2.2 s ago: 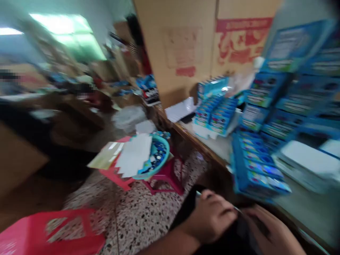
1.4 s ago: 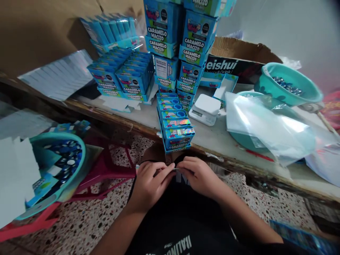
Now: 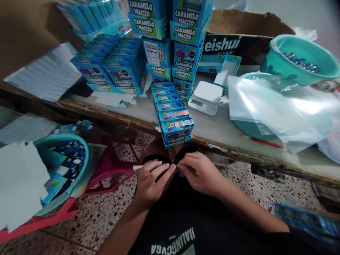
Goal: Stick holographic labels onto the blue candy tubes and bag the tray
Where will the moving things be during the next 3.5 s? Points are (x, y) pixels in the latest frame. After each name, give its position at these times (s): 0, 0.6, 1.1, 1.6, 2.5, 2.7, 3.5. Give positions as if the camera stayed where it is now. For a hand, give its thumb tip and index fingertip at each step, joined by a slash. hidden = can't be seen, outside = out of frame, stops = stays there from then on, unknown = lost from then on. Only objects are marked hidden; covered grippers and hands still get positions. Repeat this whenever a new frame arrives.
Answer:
holographic label sheet: (175, 169) (172, 167) (184, 169) (220, 152) (314, 107) stops
holographic label strip: hidden hidden (141, 170) (159, 156) (169, 170) (168, 168) (181, 97)
left hand: (169, 170)/(175, 166) (173, 174)/(176, 174) (134, 165)/(122, 171) (147, 154)/(111, 121) unknown
right hand: (180, 166)/(178, 170) (183, 162)/(181, 167) (216, 152)/(212, 156) unknown

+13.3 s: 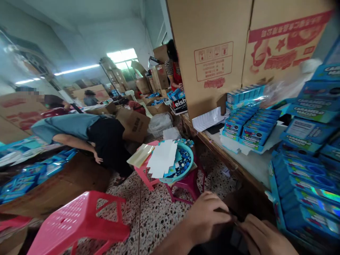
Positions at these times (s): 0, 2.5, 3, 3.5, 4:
holographic label sheet: (231, 234) (240, 241) (246, 238) (253, 236) (250, 233)
left hand: (231, 222)/(231, 219) (238, 228)/(239, 222) (236, 226)/(237, 235) (240, 221)/(244, 221) (238, 220)/(244, 221)

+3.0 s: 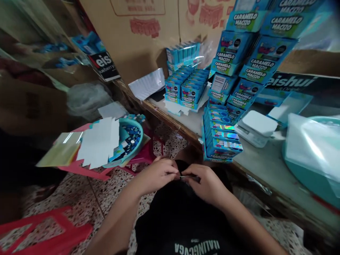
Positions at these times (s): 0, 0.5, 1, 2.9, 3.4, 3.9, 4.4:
holographic label sheet: (182, 181) (183, 178) (180, 177) hidden hidden outside outside
holographic label strip: hidden hidden hidden (162, 202) (158, 191) (226, 213) (311, 167)
left hand: (178, 175)/(179, 181) (180, 171)/(183, 169) (179, 170)/(183, 169) (141, 189)/(134, 195) (163, 184)/(150, 158) (221, 210)/(236, 158) (288, 158)/(317, 99)
right hand: (185, 178)/(180, 179) (189, 170)/(186, 175) (190, 171)/(185, 176) unknown

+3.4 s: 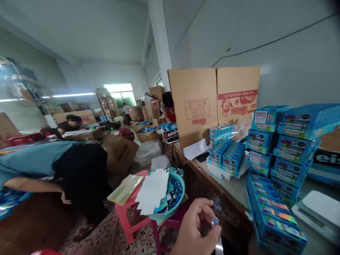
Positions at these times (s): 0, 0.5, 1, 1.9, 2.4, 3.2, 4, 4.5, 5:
holographic label strip: (217, 235) outside outside (298, 197) (235, 191) (240, 203) hidden hidden hidden
left hand: (220, 230)/(210, 205) outside/(274, 220) (335, 240)/(322, 186) (291, 204)/(285, 203) (232, 187)/(229, 190) (237, 201)/(231, 199) unknown

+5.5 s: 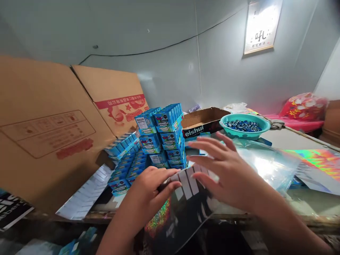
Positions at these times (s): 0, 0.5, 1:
holographic label sheet: (178, 209) (176, 186) (173, 199)
left hand: (179, 182)/(181, 176) (153, 182)/(166, 175) (160, 182)/(163, 179)
right hand: (196, 168)/(187, 161) (186, 173)/(178, 178) (182, 178)/(177, 185)

